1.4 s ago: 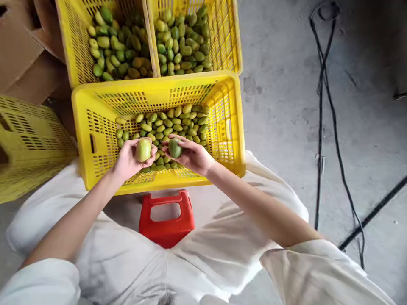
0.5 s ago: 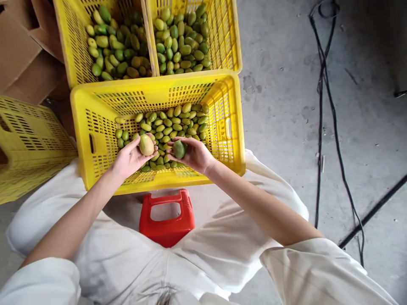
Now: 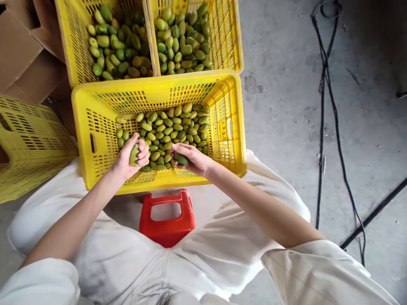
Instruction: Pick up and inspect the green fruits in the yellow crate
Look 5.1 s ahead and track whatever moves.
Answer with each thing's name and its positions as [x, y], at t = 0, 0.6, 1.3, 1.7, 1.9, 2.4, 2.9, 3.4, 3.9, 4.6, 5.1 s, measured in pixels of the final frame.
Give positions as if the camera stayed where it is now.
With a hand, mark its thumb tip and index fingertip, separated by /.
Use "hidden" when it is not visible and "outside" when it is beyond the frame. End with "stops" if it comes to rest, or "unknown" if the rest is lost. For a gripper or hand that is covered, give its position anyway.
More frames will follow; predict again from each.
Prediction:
pale yellow-green mango: [134, 154] [143, 151] [136, 152] [144, 146] [143, 149] [142, 151] [147, 151] [141, 152] [139, 155] [141, 150] [134, 153]
dark green mango: [181, 158] [185, 148] [186, 148] [178, 146] [181, 145] [180, 145] [176, 145] [181, 149] [182, 147] [187, 145] [190, 147]
left hand: [141, 128]/[138, 150] [152, 149]/[152, 143] [128, 124]/[143, 142] [149, 139]/[150, 139] [150, 143]/[150, 142] [149, 143]/[149, 145] [146, 133]/[152, 143] [157, 143]/[148, 147] [128, 124]/[147, 145] [154, 143]/[147, 144] [126, 123]/[141, 143]
right hand: [170, 145]/[173, 149] [173, 147]/[181, 141] [175, 142]/[182, 139] [178, 142]/[177, 138] [177, 141]/[183, 138] [174, 149]/[175, 138] [178, 140]/[174, 134] [176, 144]/[178, 139] [180, 135]/[176, 138] [179, 135]/[183, 136] [187, 124]/[183, 138]

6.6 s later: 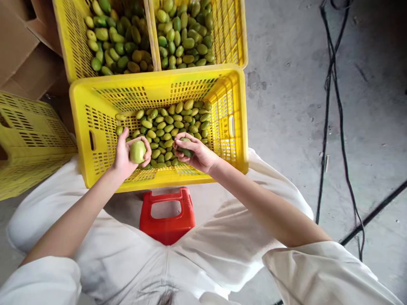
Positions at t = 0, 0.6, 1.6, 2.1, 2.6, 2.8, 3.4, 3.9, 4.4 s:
pale yellow-green mango: [137, 152] [152, 147] [148, 147] [150, 143] [148, 145] [149, 145] [149, 142] stops
dark green mango: [186, 147] [183, 145] [178, 147] [175, 142] [185, 144] [185, 144] [178, 136] [176, 136] [174, 143]
left hand: [131, 125]/[144, 144] [151, 141]/[157, 139] [152, 143]/[153, 140] [154, 145]/[150, 136] [157, 146]/[154, 137] [152, 142]/[154, 135] [155, 143]/[155, 134] stops
right hand: [175, 142]/[179, 140] [183, 128]/[178, 133] [181, 135]/[168, 135] [178, 139]/[174, 133] [174, 141]/[177, 135] [179, 131]/[176, 135] [176, 137]/[176, 126] [176, 136]/[174, 128] [173, 145]/[174, 136]

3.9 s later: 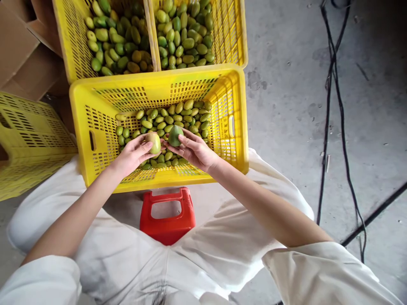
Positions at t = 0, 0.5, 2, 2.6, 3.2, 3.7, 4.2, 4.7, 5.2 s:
pale yellow-green mango: [153, 142] [150, 142] [148, 141] [144, 140] [146, 140] [148, 142] [148, 142] [145, 150] [129, 154]
dark green mango: [176, 136] [174, 143] [178, 138] [187, 136] [178, 139] [178, 142] [185, 138] [185, 146] [156, 137]
left hand: [155, 143]/[157, 135] [156, 142]/[155, 136] [151, 141]/[152, 134] [154, 143]/[151, 132] [149, 139]/[150, 133] [156, 145]/[152, 135] [155, 141]/[151, 137] [148, 145]/[149, 145] [130, 148]/[130, 150]
right hand: [176, 136]/[174, 127] [173, 145]/[174, 136] [178, 137]/[177, 131] [177, 136]/[181, 131] [177, 137]/[177, 135] [174, 138]/[178, 137] [176, 141]/[181, 131] [184, 142]/[184, 140] [159, 128]/[153, 128]

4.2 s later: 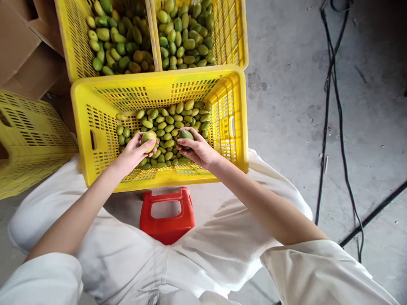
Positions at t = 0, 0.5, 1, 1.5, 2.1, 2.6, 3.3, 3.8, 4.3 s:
pale yellow-green mango: [149, 141] [146, 150] [130, 153] [134, 156] outside hidden hidden hidden hidden
dark green mango: [186, 138] [185, 146] [157, 136] hidden hidden hidden hidden hidden hidden
left hand: [156, 141]/[152, 137] [149, 144]/[149, 144] [131, 147]/[131, 149] [137, 151]/[137, 152] [168, 27]/[170, 29] [161, 163]/[156, 157] [144, 149]/[137, 136] [147, 169]/[149, 160] [132, 161]/[129, 152]
right hand: [177, 141]/[182, 131] [184, 142]/[185, 140] [159, 128]/[154, 128] [186, 157]/[185, 157] [193, 160]/[191, 163] [187, 165]/[187, 164] [167, 124]/[166, 116] [186, 148]/[185, 144] [197, 159]/[197, 153]

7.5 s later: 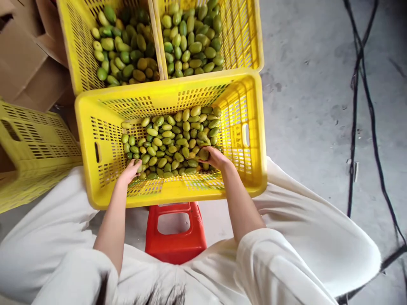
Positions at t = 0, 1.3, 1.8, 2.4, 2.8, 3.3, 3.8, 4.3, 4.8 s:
light green mango: [138, 167] [159, 193] [148, 178] [155, 182] [159, 183] [155, 181] [160, 175] [150, 183] [156, 169]
olive green mango: [203, 154] [190, 186] [202, 175] [197, 182] [198, 179] [192, 178] [200, 170] [207, 179] [189, 167]
left hand: [140, 161]/[142, 160] [168, 199]/[159, 182] [163, 181]/[158, 173] [166, 180]/[162, 176] [167, 182]/[169, 175] [161, 172]/[164, 172] [163, 171]/[158, 172] [158, 173]/[158, 172] [155, 167]/[158, 165]
right hand: [201, 149]/[197, 147] [188, 196]/[193, 175] [192, 177]/[202, 163] [196, 182]/[196, 171] [189, 181]/[191, 168] [192, 173]/[197, 166] [203, 162]/[197, 158] [196, 170]/[202, 166] [192, 162]/[194, 157]

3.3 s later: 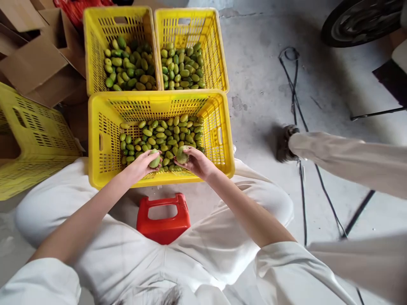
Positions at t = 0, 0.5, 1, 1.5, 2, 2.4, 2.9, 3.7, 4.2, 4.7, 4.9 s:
light green mango: [154, 159] [158, 155] [150, 161] [155, 150] [146, 149] [151, 159] [154, 150] [158, 157] [151, 155] stops
olive green mango: [182, 156] [187, 152] [192, 157] [180, 149] [192, 150] [187, 150] [193, 151] [185, 154] [196, 160] [194, 157] [192, 156]
left hand: [159, 153]/[161, 153] [160, 151]/[157, 153] [156, 153]/[156, 152] [154, 149]/[157, 147] [150, 141]/[151, 145] [162, 148]/[158, 155] [154, 146]/[158, 142] [163, 149]/[159, 151] [167, 153]/[159, 155] [159, 148]/[155, 146] [160, 152]/[156, 149]
right hand: [182, 150]/[185, 148] [190, 145]/[186, 144] [185, 150]/[189, 149] [182, 144]/[183, 143] [190, 140]/[192, 144] [182, 141]/[183, 145] [194, 145]/[196, 146] [182, 143]/[185, 142] [190, 143]/[190, 151] [192, 144]/[193, 145] [187, 144]/[187, 143]

